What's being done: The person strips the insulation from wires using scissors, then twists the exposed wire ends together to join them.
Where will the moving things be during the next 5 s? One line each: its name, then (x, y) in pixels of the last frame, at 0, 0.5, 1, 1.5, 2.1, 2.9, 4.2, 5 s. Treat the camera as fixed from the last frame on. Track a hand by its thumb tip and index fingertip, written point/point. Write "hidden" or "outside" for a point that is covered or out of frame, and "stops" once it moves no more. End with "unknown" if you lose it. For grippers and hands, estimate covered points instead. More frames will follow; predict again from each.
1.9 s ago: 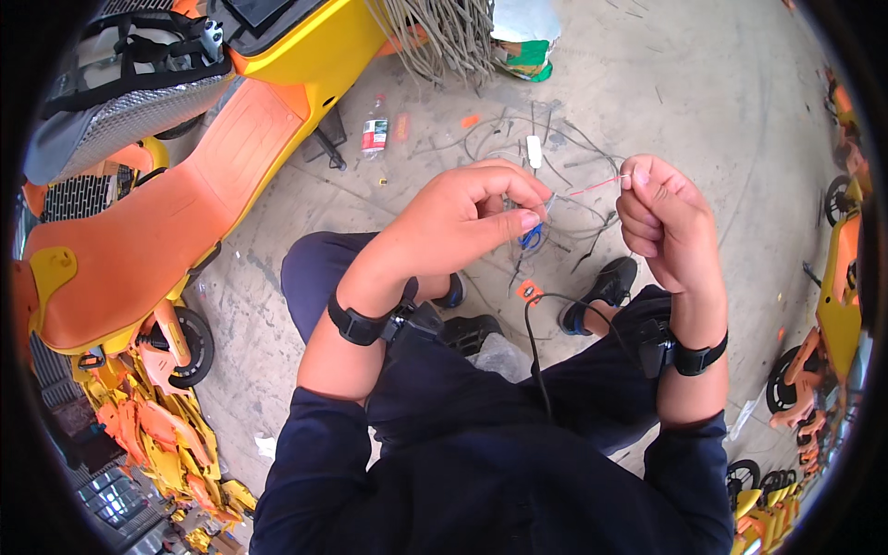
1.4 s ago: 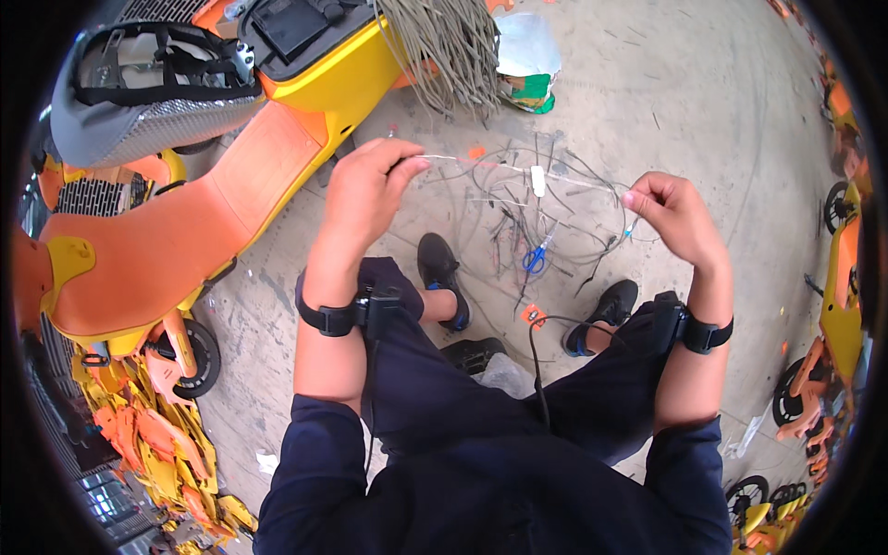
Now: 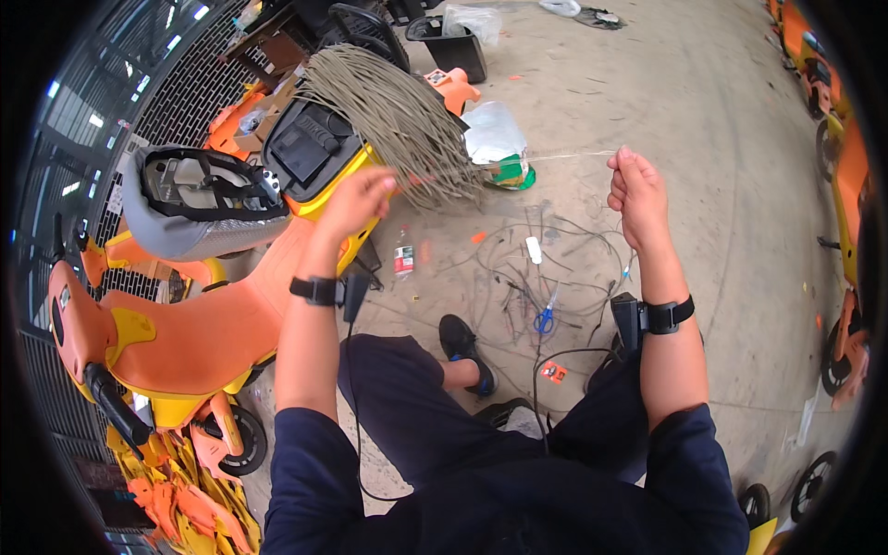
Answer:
long gray cable: hidden hidden hidden hidden hidden hidden (602, 302) (615, 220)
thin red and white wire: (534, 158) (585, 201) (588, 225) hidden hidden hidden hidden hidden
left hand: (390, 182)/(391, 188) (556, 214)/(564, 221) (573, 214)/(581, 220) (475, 108)/(482, 115) (487, 105)/(493, 115) (316, 328)/(306, 330) (480, 373)/(493, 346) (482, 373)/(493, 343)
right hand: (618, 149)/(607, 166) (619, 160)/(610, 172) (601, 182)/(610, 191) (596, 210)/(606, 189) (596, 247)/(602, 225) (595, 204)/(603, 218) (605, 315)/(610, 324) (631, 230)/(629, 240)

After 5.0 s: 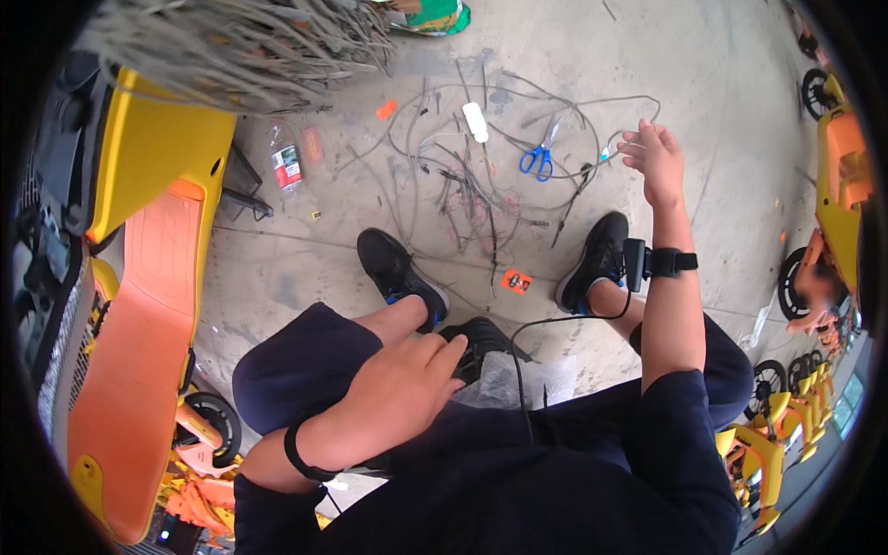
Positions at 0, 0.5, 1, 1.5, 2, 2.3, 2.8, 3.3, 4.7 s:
blue-handled scissors: (541, 154) (541, 154) (541, 154) (541, 154) (540, 150) (543, 150) (693, 121) hidden hidden
long gray cable: (617, 99) (563, 219) (505, 303) (362, 335) (368, 327) (386, 318) (496, 309) hidden (429, 222)
left hand: (453, 388)/(460, 342) (458, 307)/(459, 258) (451, 352)/(474, 336) (365, 370)/(389, 352) (390, 359)/(403, 337) (407, 353)/(413, 335) (471, 351)/(474, 321) (503, 369)/(487, 352) (430, 238)/(412, 222)
right hand: (643, 121)/(636, 131) (584, 228)/(567, 240) (523, 282)/(518, 303) (543, 203)/(544, 213) (531, 161)/(546, 159) (532, 161)/(552, 160) (708, 91)/(694, 100) (783, 195)/(767, 173) (662, 363)/(658, 360)

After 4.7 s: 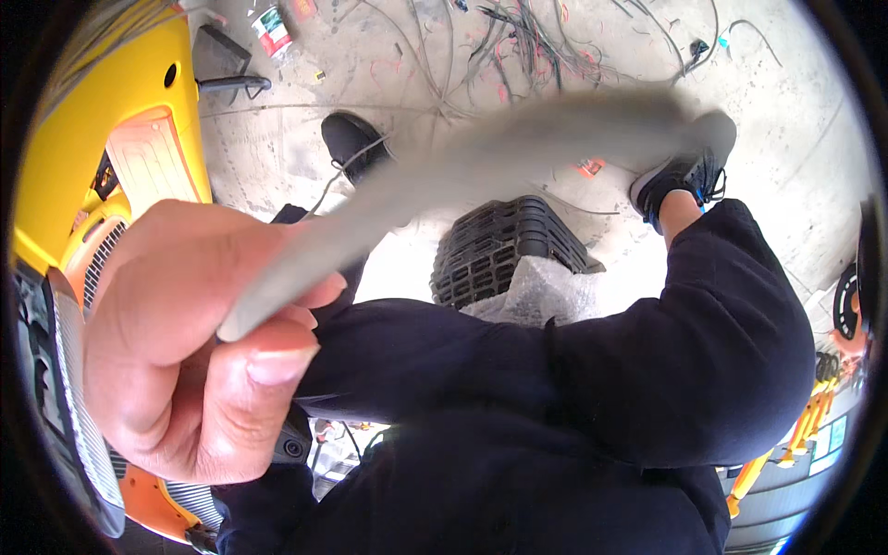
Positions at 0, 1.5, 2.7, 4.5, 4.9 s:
blue-handled scissors: hidden hidden hidden (549, 532) (588, 454)
long gray cable: (312, 264) (278, 328) outside outside outside
left hand: (275, 394)/(285, 252) (335, 376)/(322, 281) (546, 552)/(532, 444) (254, 553)/(294, 527) outside/(394, 531)
right hand: (717, 308)/(714, 300) (816, 449)/(835, 394) unknown

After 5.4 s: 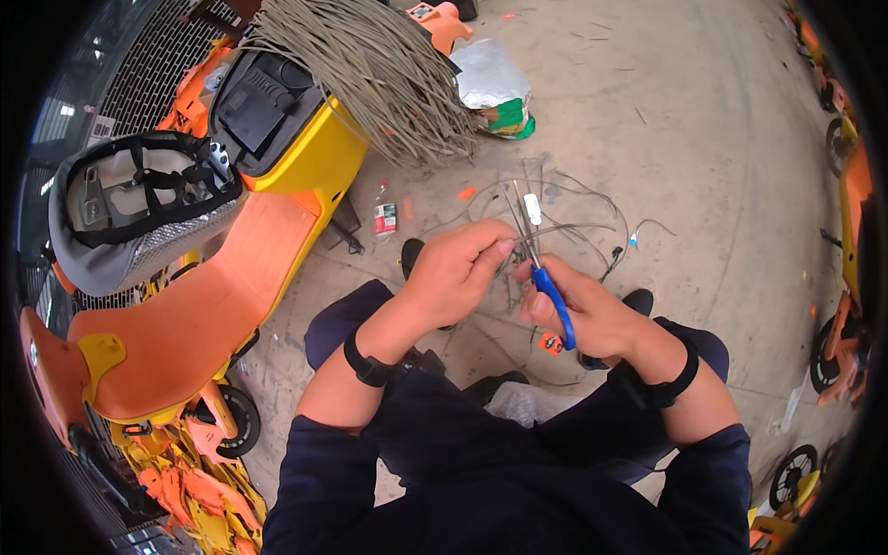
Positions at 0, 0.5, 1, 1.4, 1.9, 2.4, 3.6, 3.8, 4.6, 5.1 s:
blue-handled scissors: (538, 271) (544, 271) (529, 273) (526, 270) (550, 260) (547, 276) stops
long gray cable: (522, 239) (522, 241) (518, 226) (506, 249) (533, 249) (532, 247) (539, 237) (535, 235) (532, 229) (541, 238)
left hand: (504, 248)/(510, 242) (508, 251)/(512, 245) (489, 249)/(497, 241) (490, 243)/(491, 235) (524, 242)/(528, 238) (516, 251)/(519, 247) (525, 249)/(525, 250) (522, 248)/(522, 250) (518, 242)/(517, 240) (520, 252)/(520, 249)
right hand: (525, 308)/(525, 275) (530, 311)/(536, 297) (521, 319)/(534, 301) (514, 312)/(522, 294) (539, 296)/(530, 275) (531, 312)/(539, 305) (536, 322)/(548, 302) (534, 324)/(549, 307) (533, 318)/(534, 287) (532, 318)/(538, 285)

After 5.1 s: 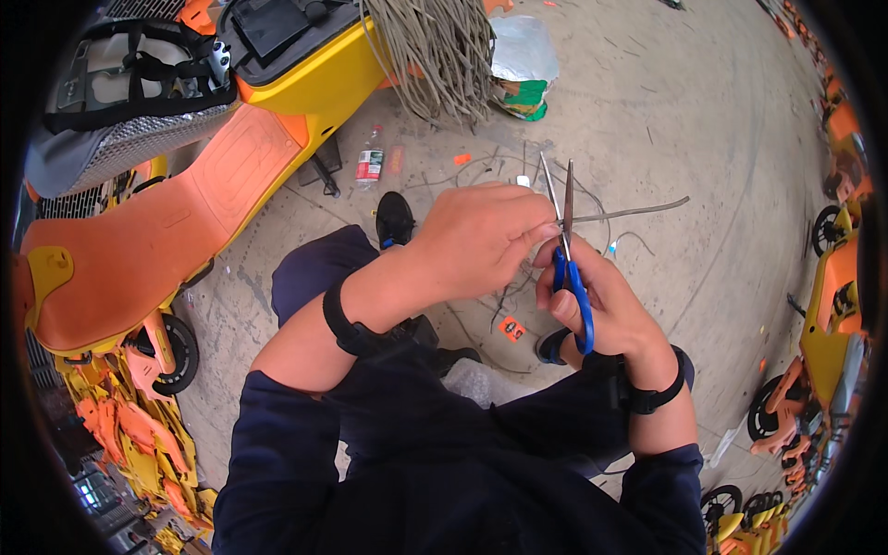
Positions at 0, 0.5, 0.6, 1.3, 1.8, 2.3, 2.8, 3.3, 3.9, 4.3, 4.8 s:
left hand: (540, 230)/(541, 227) (539, 225)/(535, 226) (539, 223)/(531, 227) (546, 230)/(534, 235) (538, 226)/(525, 234) (540, 227)/(529, 237) (541, 233)/(527, 248) (539, 223)/(532, 240) (540, 227)/(525, 240) (535, 220)/(520, 236) (544, 226)/(537, 234)
right hand: (542, 302)/(546, 268) (534, 307)/(550, 289) (534, 305)/(549, 287) (541, 307)/(546, 275) (532, 312)/(547, 289) (543, 313)/(539, 279) (533, 318)/(544, 287) (532, 313)/(539, 278) (528, 314)/(541, 277) (523, 314)/(541, 288) (553, 314)/(532, 262)

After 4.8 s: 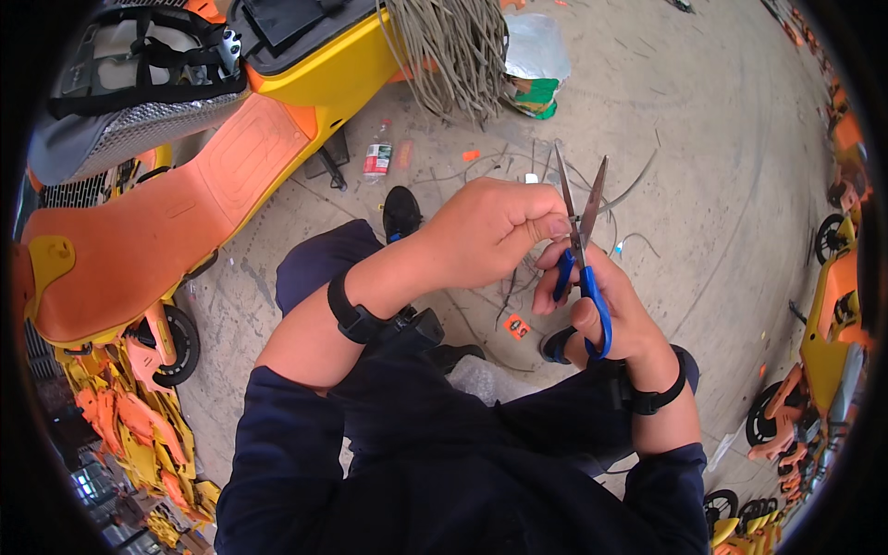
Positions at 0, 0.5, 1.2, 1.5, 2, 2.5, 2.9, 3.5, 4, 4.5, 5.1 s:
blue-handled scissors: (579, 257) (585, 262) (561, 236) (549, 273) (520, 287) (522, 285) (523, 279) (494, 280) hidden hidden hidden
long gray cable: (577, 219) (565, 195) (529, 176) (488, 185) (457, 189) (460, 198) (475, 197) (557, 218) (578, 274) (581, 276) (586, 304)
left hand: (561, 225)/(552, 232) (549, 207)/(546, 204) (507, 194)/(508, 179) (467, 196)/(472, 188) (451, 199)/(451, 187) (455, 207)/(452, 191) (466, 207)/(470, 192) (532, 225)/(537, 224) (564, 279)/(563, 288) (561, 275)/(565, 266) (570, 301)/(570, 292)
right hand: (569, 312)/(546, 260) (559, 328)/(554, 255) (542, 234)/(567, 240) (536, 269)/(554, 278) (510, 285)/(531, 288) (510, 282)/(528, 285) (522, 276)/(535, 276) (578, 226)/(570, 208) (582, 284)/(584, 268) (583, 273)/(597, 263) (576, 305)/(593, 285)

